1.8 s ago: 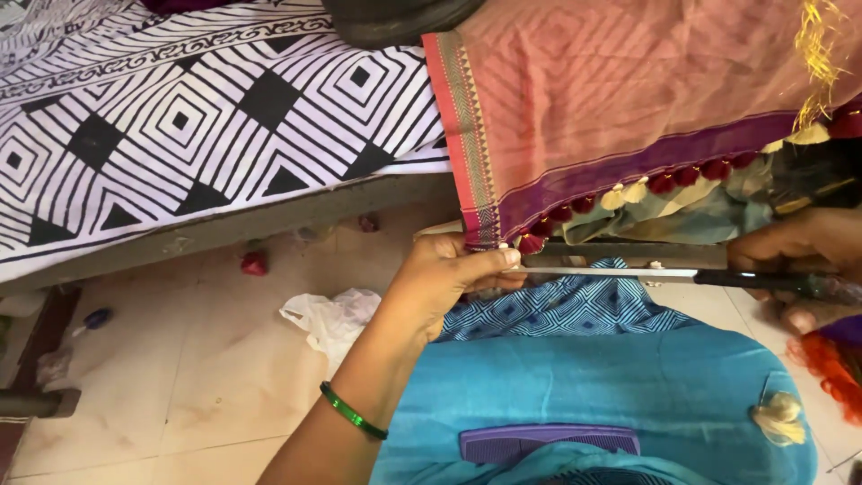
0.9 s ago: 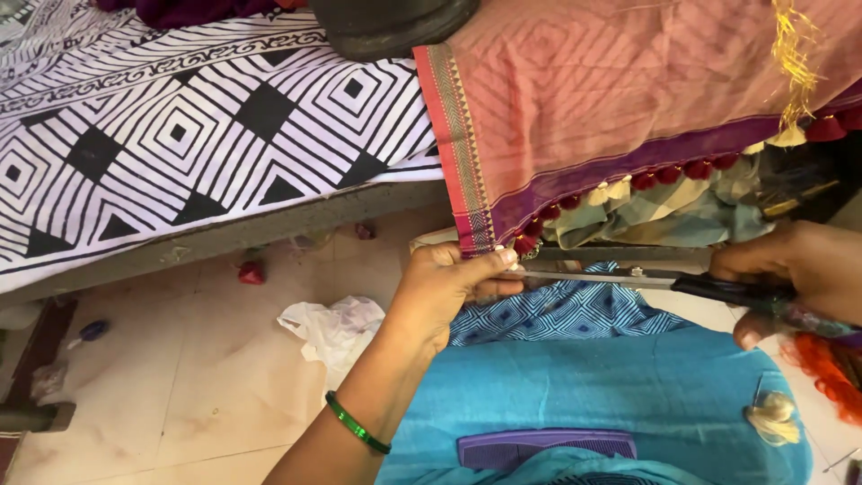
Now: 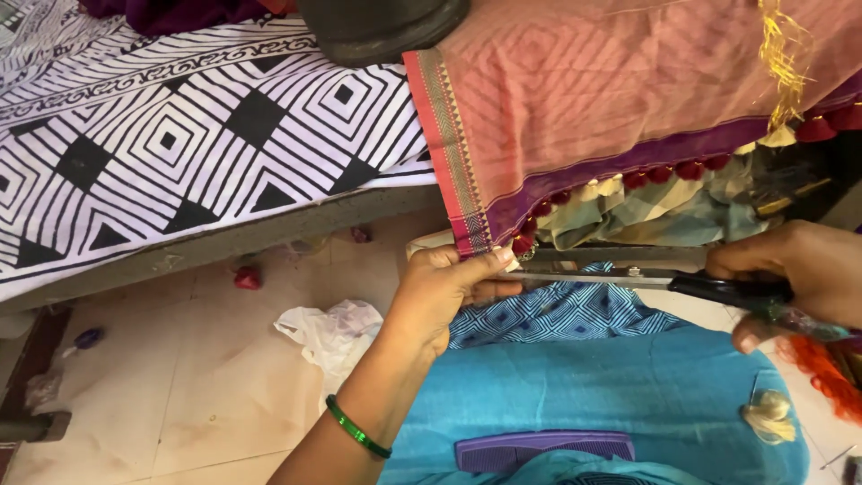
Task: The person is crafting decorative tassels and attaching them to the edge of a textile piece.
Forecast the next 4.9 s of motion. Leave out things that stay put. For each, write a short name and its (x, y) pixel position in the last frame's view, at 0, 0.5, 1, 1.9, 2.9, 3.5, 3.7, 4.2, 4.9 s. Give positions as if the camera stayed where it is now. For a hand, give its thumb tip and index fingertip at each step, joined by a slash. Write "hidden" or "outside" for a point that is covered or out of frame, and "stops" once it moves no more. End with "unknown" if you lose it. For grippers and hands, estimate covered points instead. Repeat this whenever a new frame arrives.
black-handled scissors: (665, 282) (666, 281) (669, 307) (669, 414) (644, 417) stops
cream thread tassel: (769, 416) (769, 416) (769, 416) hidden (751, 392) hidden hidden hidden hidden
thin metal needle: (753, 388) (753, 388) (753, 388) hidden hidden (734, 359) (733, 352) hidden hidden
pink saree with purple tasselled border: (620, 108) (623, 107) (624, 106) (627, 107) (598, 106) (613, 100) stops
left hand: (501, 252)/(511, 256) (503, 254)/(511, 256) (477, 237)/(496, 250) (454, 239)/(471, 240) (461, 241)/(471, 231) (466, 303)/(481, 302) (469, 306)/(485, 305) (502, 316)/(516, 316) (549, 321)/(550, 318)
right hand: (737, 350)/(722, 302) (741, 345)/(723, 303) (754, 367)/(744, 318) (736, 469)/(726, 431) (729, 381)/(740, 367) (748, 373)/(754, 350) (743, 367)/(758, 346) (669, 345)/(682, 312) (569, 320)/(557, 305)

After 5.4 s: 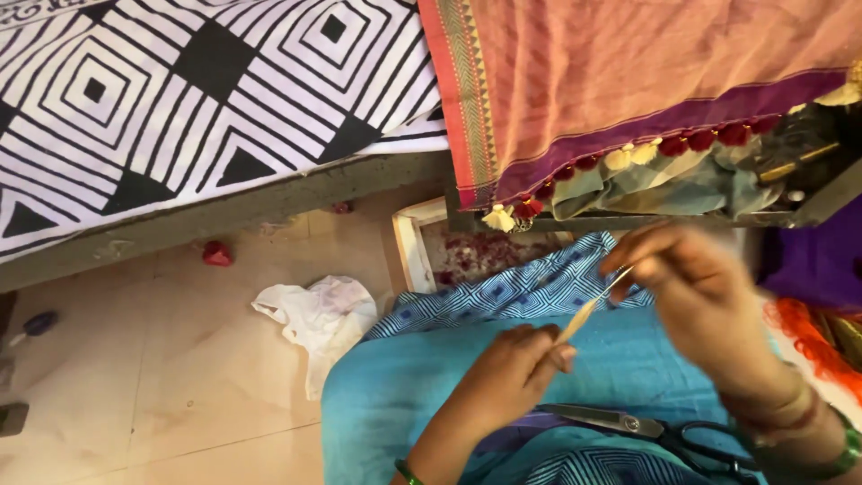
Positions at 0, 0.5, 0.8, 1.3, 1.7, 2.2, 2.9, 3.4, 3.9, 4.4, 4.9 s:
purple comb: (523, 431) (523, 431) (523, 431) (535, 431) (504, 476) (782, 290) (611, 239) (598, 251) (585, 263) (572, 275) (602, 312)
cream thread tassel: (576, 322) (558, 327) (562, 316) (436, 339) (407, 356) (447, 348) (494, 340) (496, 342) (496, 339) (501, 343) (487, 357)
thin metal needle: (618, 279) (594, 283) hidden hidden hidden hidden hidden hidden hidden hidden hidden
left hand: (567, 352)/(559, 359) (557, 336)/(555, 337) (542, 334)/(538, 310) (434, 332)/(434, 322) (397, 347)/(396, 339) (392, 335)/(393, 324) (506, 359)/(506, 351) (496, 356)/(497, 345) (496, 362)/(498, 351) (491, 371)/(496, 365) (472, 365)/(474, 355)
right hand: (635, 267)/(627, 266) (602, 283)/(600, 276) (579, 303)/(576, 295) (555, 429)/(548, 406) outside/(508, 459) (778, 273)/(795, 288) (642, 268)/(648, 252) unknown

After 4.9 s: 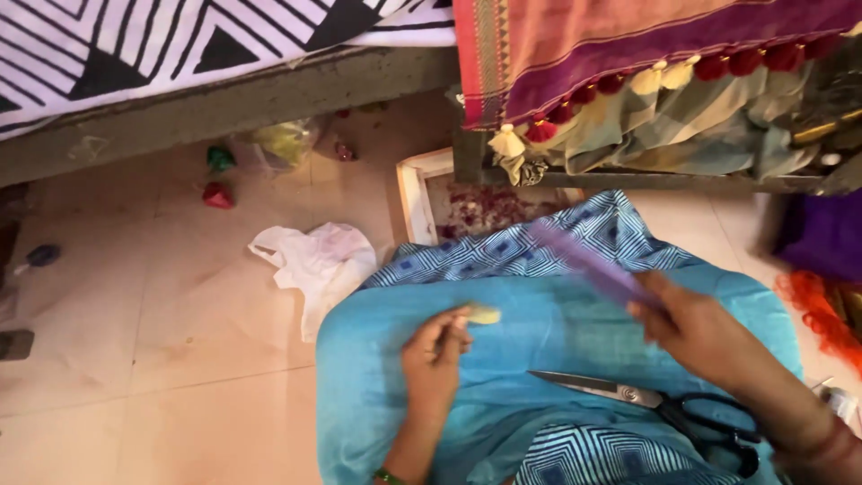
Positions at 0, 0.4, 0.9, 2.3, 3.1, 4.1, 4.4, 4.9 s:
purple comb: (603, 273) (631, 396) stops
cream thread tassel: (481, 315) (552, 320) (607, 327) (644, 312) (607, 299) hidden hidden hidden
pink saree with purple tasselled border: (626, 30) (626, 30) (626, 30) (626, 30) (626, 30) (645, 29) stops
left hand: (465, 322)/(468, 312) (546, 337)/(551, 325) (542, 278)/(531, 254) (523, 285)/(517, 281) (483, 182)/(470, 154) (478, 204)/(473, 199) (484, 209)/(476, 206) (487, 188)/(486, 177)
right hand: (643, 300)/(645, 274) (608, 353)/(586, 315) (641, 351)/(632, 338) (664, 336)/(656, 315) (582, 244)/(569, 235) (518, 210)/(505, 199) (520, 207)/(507, 189) (515, 212)/(503, 197)

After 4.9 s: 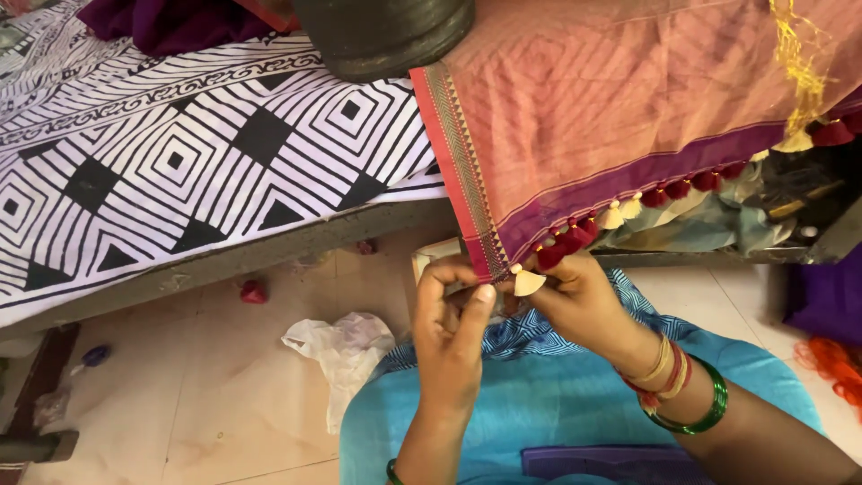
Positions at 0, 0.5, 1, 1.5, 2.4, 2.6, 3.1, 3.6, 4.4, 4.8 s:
thin metal needle: hidden hidden hidden hidden hidden hidden hidden (569, 275) (572, 259) (562, 251)
pink saree with purple tasselled border: (617, 115) (620, 113) (622, 106) (617, 107) (622, 103) (621, 100) (621, 105) (619, 102) (616, 100) (611, 98)
left hand: (487, 285)/(485, 276) (484, 256)/(514, 266) (485, 274)/(505, 274) (475, 273)/(492, 278) (482, 277)/(498, 273) (486, 272)/(505, 275) (488, 271)/(504, 273) (484, 251)/(477, 239) (502, 264)/(518, 286) (500, 256)/(513, 255)
right hand: (517, 287)/(505, 275) (519, 299)/(507, 303) (517, 296)/(507, 267) (521, 273)/(507, 294) (509, 287)/(508, 277) (520, 275)/(520, 268) (530, 265)/(534, 266) (545, 274)/(554, 268) (548, 265)/(555, 261) (546, 255)/(556, 254)

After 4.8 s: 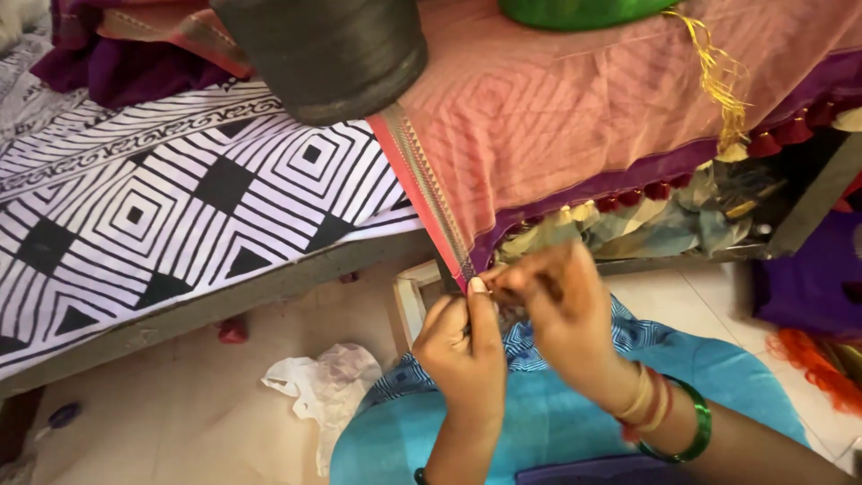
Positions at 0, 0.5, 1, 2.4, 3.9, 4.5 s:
cream thread tassel: hidden hidden (495, 276) (475, 317) (491, 309) (466, 313)
thin metal needle: (537, 274) (527, 264) (542, 244) hidden hidden hidden
left hand: (477, 283)/(490, 281) (487, 281)/(497, 294) (476, 282)/(481, 288) (470, 312)/(486, 309) (462, 311)/(463, 305) (465, 310)/(483, 307)
right hand: (521, 279)/(531, 277) (527, 254)/(535, 255) (535, 244)/(536, 248) (504, 375)/(501, 349) (523, 341)/(512, 350) (482, 311)/(473, 295)

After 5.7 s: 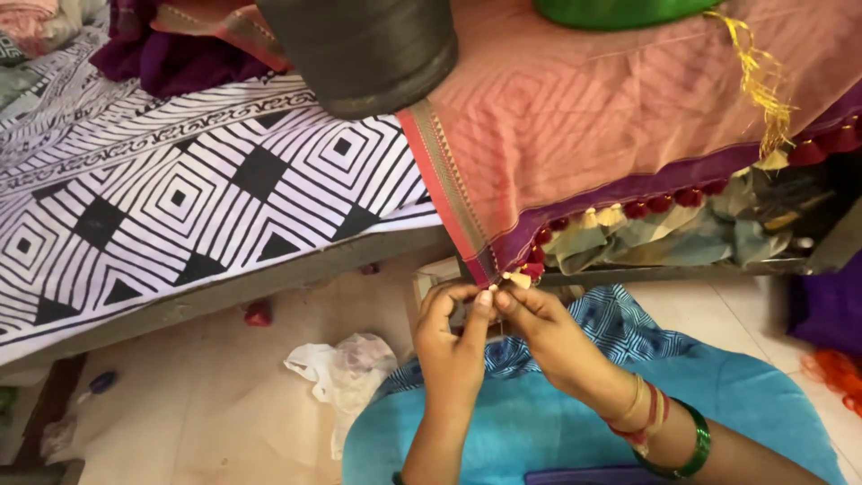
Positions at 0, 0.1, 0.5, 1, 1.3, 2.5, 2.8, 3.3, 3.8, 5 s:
purple comb: (599, 477) (599, 477) (599, 477) (599, 477) (599, 477) (594, 334) (581, 310) (584, 322) outside outside
cream thread tassel: (493, 292) (493, 298) (491, 304) (496, 301) (500, 299) (492, 315) (492, 307) (493, 316) (490, 300) (503, 301)
left hand: (481, 295)/(476, 292) (484, 296)/(480, 299) (477, 292)/(487, 291) (488, 306)/(481, 297) (487, 282)/(489, 287) (491, 287)/(504, 291) (494, 287)/(502, 296) (490, 287)/(501, 298) (495, 311)/(513, 310) (487, 307)/(475, 309)
right hand: (500, 295)/(481, 304) (500, 300)/(482, 313) (498, 307)/(490, 333) (490, 289)/(480, 297) (511, 309)/(496, 320) (598, 346)/(562, 331) (592, 326)/(556, 307) (596, 340)/(560, 322) (557, 358)/(545, 341) (509, 308)/(492, 316)

